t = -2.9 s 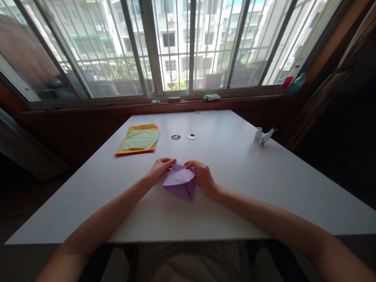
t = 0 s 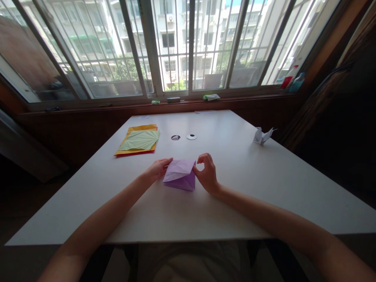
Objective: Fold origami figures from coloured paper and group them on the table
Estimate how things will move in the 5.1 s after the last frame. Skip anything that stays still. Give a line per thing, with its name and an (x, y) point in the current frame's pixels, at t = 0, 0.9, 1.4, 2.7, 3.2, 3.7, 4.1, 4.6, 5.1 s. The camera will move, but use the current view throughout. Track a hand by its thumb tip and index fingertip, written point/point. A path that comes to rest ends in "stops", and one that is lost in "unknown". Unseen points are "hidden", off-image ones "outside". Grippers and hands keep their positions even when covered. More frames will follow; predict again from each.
purple origami paper: (180, 174) (185, 174) (176, 173) (184, 173) (185, 172) (184, 172) (185, 172) (188, 169) (187, 167)
left hand: (173, 159)/(174, 162) (175, 162)/(176, 162) (173, 160)/(172, 160) (176, 171)/(186, 167) (183, 182)/(188, 171) (183, 173)/(185, 177) (180, 170)/(183, 166) (178, 169)/(187, 164) (182, 175)/(188, 162)
right hand: (195, 165)/(197, 165) (184, 182)/(178, 177) (198, 161)/(195, 158) (194, 168)/(183, 167) (191, 170)/(182, 167) (188, 171)/(182, 169) (189, 169)/(184, 170) (192, 161)/(191, 168) (193, 159)/(190, 160)

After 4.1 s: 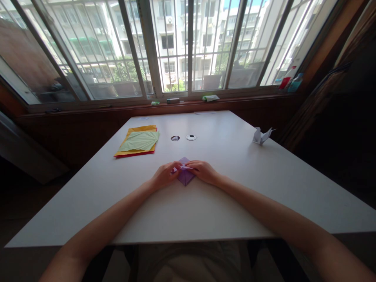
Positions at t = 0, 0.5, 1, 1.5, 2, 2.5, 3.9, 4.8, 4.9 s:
purple origami paper: (185, 172) (188, 170) (187, 168) (181, 165) (183, 168) (183, 168) (185, 169) stops
left hand: (179, 170)/(182, 167) (178, 169)/(186, 165) (182, 175)/(188, 162) (178, 170)/(182, 157) (179, 172)/(183, 167) (181, 174)/(186, 168) (184, 178)/(186, 173) stops
right hand: (189, 170)/(184, 171) (191, 161)/(191, 168) (193, 160)/(190, 161) (199, 163)/(187, 162) (192, 166)/(184, 163) (194, 164)/(188, 165) (190, 166)/(189, 153) (188, 170)/(186, 158) (187, 172)/(186, 159)

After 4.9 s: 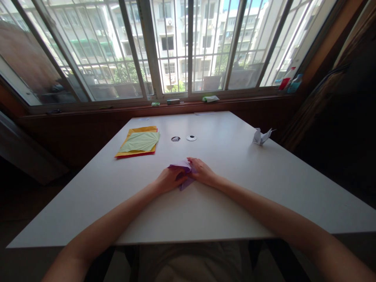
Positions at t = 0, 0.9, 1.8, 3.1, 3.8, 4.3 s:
purple origami paper: (184, 172) (181, 176) (182, 177) (181, 179) (181, 183) (181, 185)
right hand: (188, 173)/(186, 159) (184, 178)/(184, 162) (187, 173)/(181, 167) (188, 174)/(184, 173) (186, 172)/(185, 175) (186, 173)/(186, 176)

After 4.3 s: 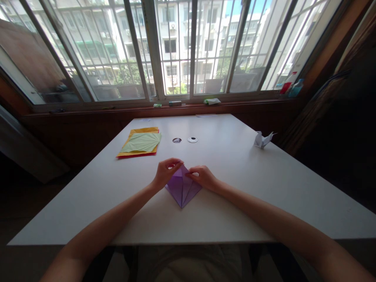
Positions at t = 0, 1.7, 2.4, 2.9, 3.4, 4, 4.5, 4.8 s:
purple origami paper: (183, 186) (188, 181) (191, 171) stops
left hand: (182, 164)/(183, 163) (184, 170)/(184, 172) (187, 178)/(178, 177) (186, 175)/(177, 175) (185, 176)/(185, 175) (185, 175)/(187, 175) (183, 178)/(187, 177) (183, 179)/(188, 178)

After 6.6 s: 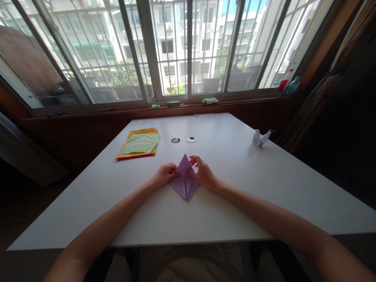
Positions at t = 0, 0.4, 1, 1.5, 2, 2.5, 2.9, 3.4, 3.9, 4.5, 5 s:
purple origami paper: (185, 179) (186, 179) (188, 186) (187, 190) (186, 191) (192, 173) (193, 172) (194, 167) (194, 173) (193, 174) (186, 175)
left hand: (180, 175)/(176, 175) (181, 174)/(179, 175) (184, 177)/(183, 178) (185, 177)/(187, 177) (185, 175)/(189, 171) (184, 177)/(192, 174) (179, 181)/(194, 179) (179, 181)/(189, 185) (181, 179)/(189, 182) (187, 180)/(192, 174) (185, 179)/(183, 173)
right hand: (190, 171)/(189, 160) (189, 173)/(189, 172) unknown

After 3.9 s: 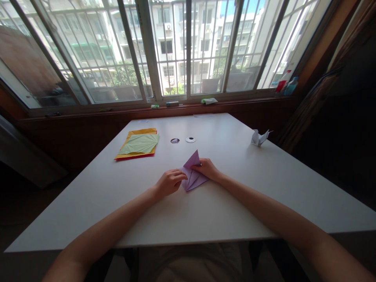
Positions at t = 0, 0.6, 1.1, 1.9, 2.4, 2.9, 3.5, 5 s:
purple origami paper: (193, 173) (193, 174) (185, 175) (182, 170) (182, 166) (185, 171) (186, 177) (185, 186)
left hand: (181, 179)/(189, 182) (186, 180)/(191, 174) (184, 179)/(183, 173) (176, 169)/(181, 166) (178, 168)/(179, 166) (174, 159)/(181, 160) (177, 174)/(185, 166) (184, 175)/(186, 174)
right hand: (192, 166)/(194, 168) (191, 167)/(190, 157) (191, 168)/(191, 170) (198, 157)/(196, 152) (191, 161)/(188, 159) (190, 164)/(188, 158) (191, 168)/(186, 165) (187, 177)/(186, 175)

